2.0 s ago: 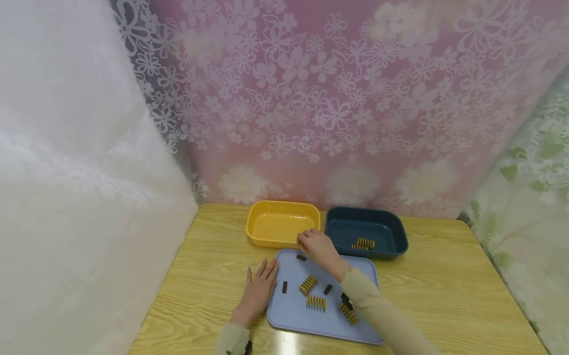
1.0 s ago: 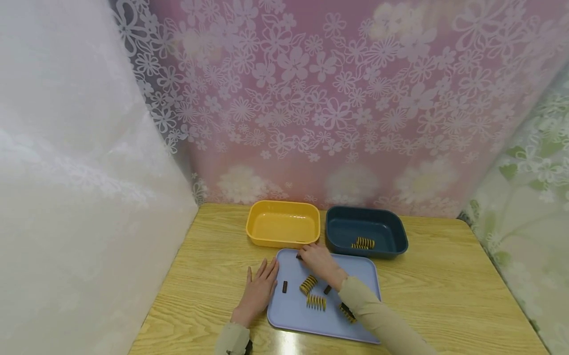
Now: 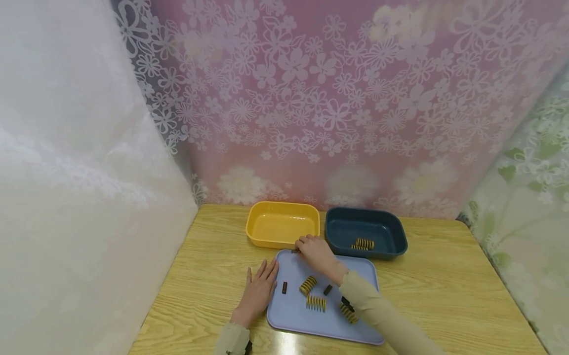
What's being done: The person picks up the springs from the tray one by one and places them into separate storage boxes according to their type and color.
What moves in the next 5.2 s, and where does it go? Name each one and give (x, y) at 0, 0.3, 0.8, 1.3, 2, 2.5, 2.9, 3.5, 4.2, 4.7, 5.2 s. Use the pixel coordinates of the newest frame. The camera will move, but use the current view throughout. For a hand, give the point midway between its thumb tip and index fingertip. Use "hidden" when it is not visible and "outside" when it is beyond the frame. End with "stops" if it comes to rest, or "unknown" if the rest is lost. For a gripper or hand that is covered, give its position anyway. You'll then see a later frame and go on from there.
small dark brown spring: (296, 251) (295, 240) (296, 234) hidden hidden hidden (307, 241) stops
large yellow spring: (308, 286) (308, 286) (308, 286) (308, 286) (308, 286) (308, 286) (308, 286) (307, 286) (307, 284) (305, 274) (318, 256)
right hand: (304, 250) (303, 240) (304, 233) (305, 232) (305, 235) (306, 240) (306, 264) (309, 285) (309, 285) (307, 274) (319, 256)

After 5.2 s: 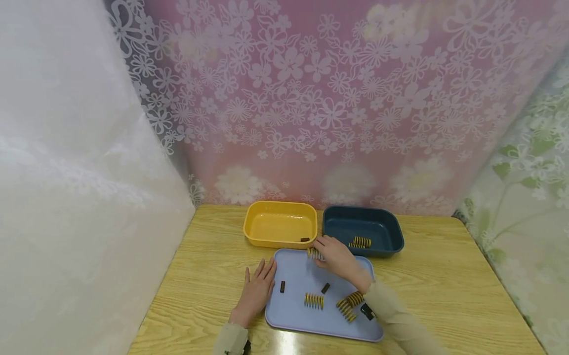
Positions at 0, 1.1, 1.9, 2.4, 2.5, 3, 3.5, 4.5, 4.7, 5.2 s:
small dark brown spring: (325, 288) (325, 288) (325, 288) (325, 288) (325, 288) (325, 288) (325, 288) (325, 285) (325, 284) (322, 266)
large yellow spring: (316, 253) (356, 222) (360, 226) (359, 223) stops
right hand: (317, 253) (357, 224) (362, 227) (359, 221) (358, 219) (353, 223) (336, 247) (328, 287) (328, 284) (324, 268)

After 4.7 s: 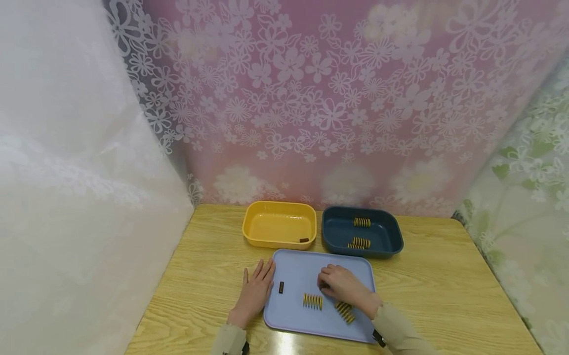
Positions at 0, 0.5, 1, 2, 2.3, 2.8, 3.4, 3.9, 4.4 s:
small dark brown spring: (324, 287) (321, 268) (310, 233) (298, 234) (298, 234) (300, 238) stops
right hand: (326, 287) (323, 270) (312, 236) (304, 234) (303, 230) (304, 222) (310, 233) (311, 259) (310, 289)

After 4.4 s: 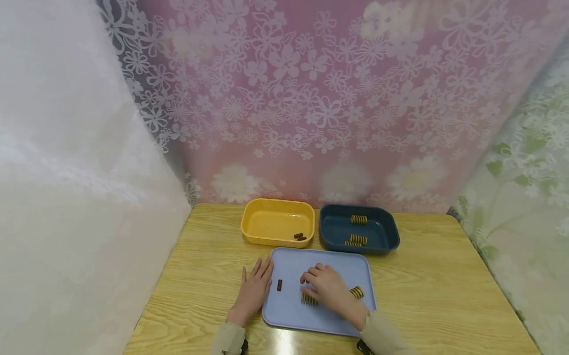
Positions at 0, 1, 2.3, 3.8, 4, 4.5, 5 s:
large yellow spring: (310, 299) (310, 298) (336, 224) (334, 238) stops
right hand: (308, 286) (310, 297) (336, 225) (333, 222) (331, 222) (322, 236) (295, 264)

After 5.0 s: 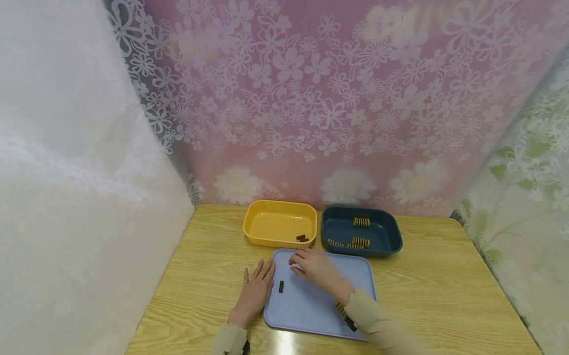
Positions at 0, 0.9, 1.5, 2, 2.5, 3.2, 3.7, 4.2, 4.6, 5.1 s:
small dark brown spring: (281, 287) (281, 287) (284, 268) (290, 232) (296, 228) (299, 235) stops
right hand: (297, 266) (287, 289) (288, 270) (294, 236) (301, 230) (305, 232) (305, 226) (320, 239) (344, 262) (353, 286)

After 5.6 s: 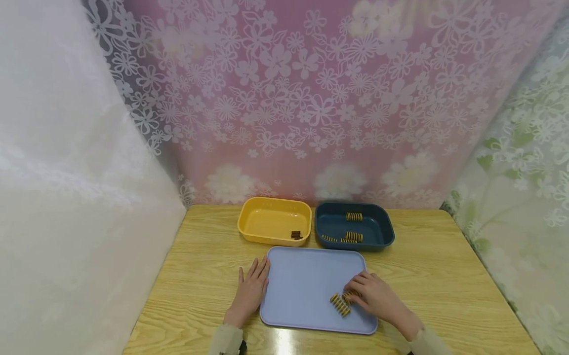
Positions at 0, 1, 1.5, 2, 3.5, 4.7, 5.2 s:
large yellow spring: (350, 295) (351, 287) (358, 262) (365, 225) (364, 226) (368, 223) (368, 223)
right hand: (351, 294) (351, 286) (356, 260) (364, 225) (363, 223) (335, 298) (338, 304)

